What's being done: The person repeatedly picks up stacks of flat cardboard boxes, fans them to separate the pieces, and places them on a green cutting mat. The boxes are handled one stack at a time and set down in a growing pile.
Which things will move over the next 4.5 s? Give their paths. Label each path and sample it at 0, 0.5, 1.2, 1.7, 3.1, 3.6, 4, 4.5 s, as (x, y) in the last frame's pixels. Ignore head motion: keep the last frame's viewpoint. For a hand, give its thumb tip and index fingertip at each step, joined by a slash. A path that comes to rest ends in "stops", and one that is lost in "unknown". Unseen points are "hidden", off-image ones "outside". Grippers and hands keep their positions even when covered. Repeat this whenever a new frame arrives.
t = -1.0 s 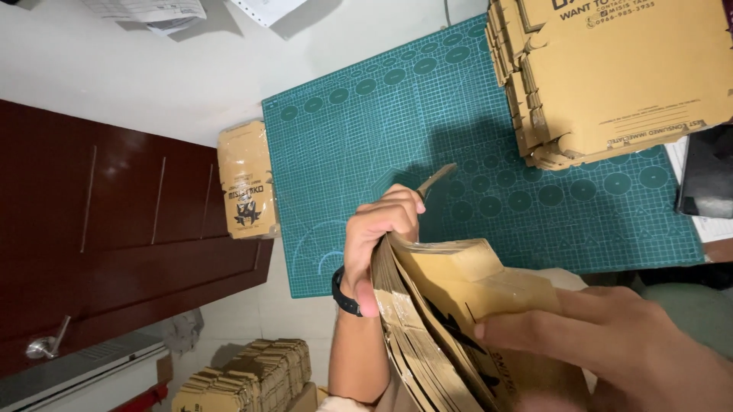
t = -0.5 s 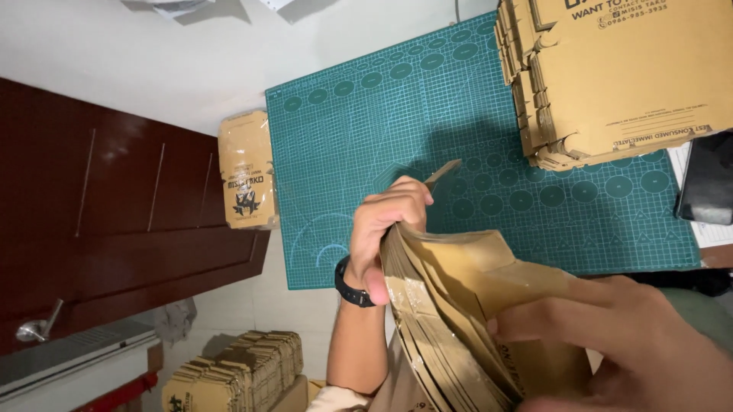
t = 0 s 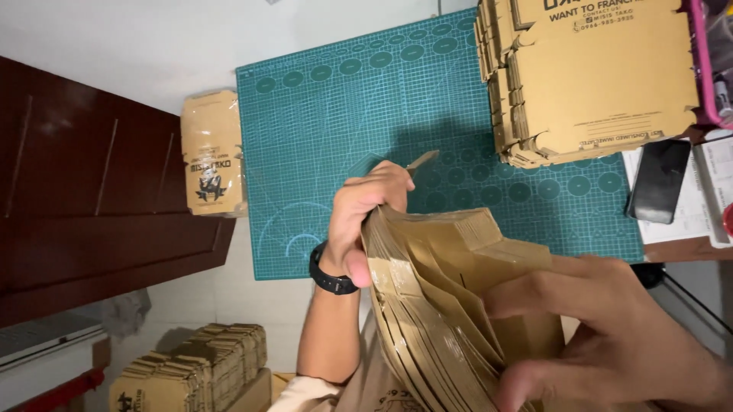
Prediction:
stack of flat printed cardboard boxes: (426, 326) (428, 327) (423, 329) (424, 324) (419, 325) (412, 321) (404, 314) (375, 297)
batch of flat printed cardboard boxes: (493, 286) (497, 282) (502, 277) (505, 272) (499, 270) (501, 283) (492, 277) (462, 269)
left hand: (355, 279)/(388, 227) (361, 271)/(383, 221) (361, 276)/(380, 222) (366, 276)/(383, 223) (366, 271)/(382, 220) (363, 269)/(383, 220) (348, 262)/(415, 185) (310, 251)/(358, 235)
right hand: (491, 399)/(494, 326) (517, 349)/(493, 318) outside/(508, 324) (517, 409)/(516, 346) outside/(517, 361) (527, 357)/(537, 306) (499, 332)/(549, 231) (484, 309)/(458, 262)

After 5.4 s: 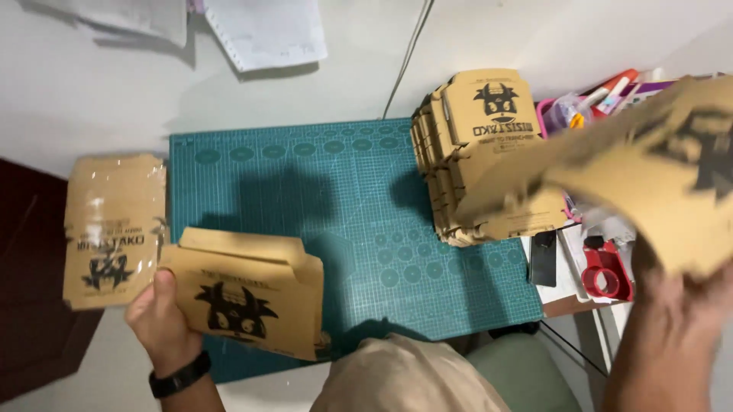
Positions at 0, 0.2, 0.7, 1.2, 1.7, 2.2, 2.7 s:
stack of flat printed cardboard boxes: (243, 298) (249, 290) (270, 290) (313, 306) (319, 339) (372, 302) (281, 320)
batch of flat printed cardboard boxes: (630, 166) (643, 123) (500, 162) stops
left hand: (162, 269)/(178, 291) (176, 271)/(182, 299) (200, 284)/(200, 318) (255, 308)/(253, 307) (311, 361)/(287, 319) (279, 346)/(270, 315) (238, 393)/(232, 382)
right hand: outside outside/(730, 153) (536, 222)/(519, 213) (520, 227)/(518, 256) (366, 339)/(367, 329) (442, 286)/(448, 291) (297, 258)/(298, 247)

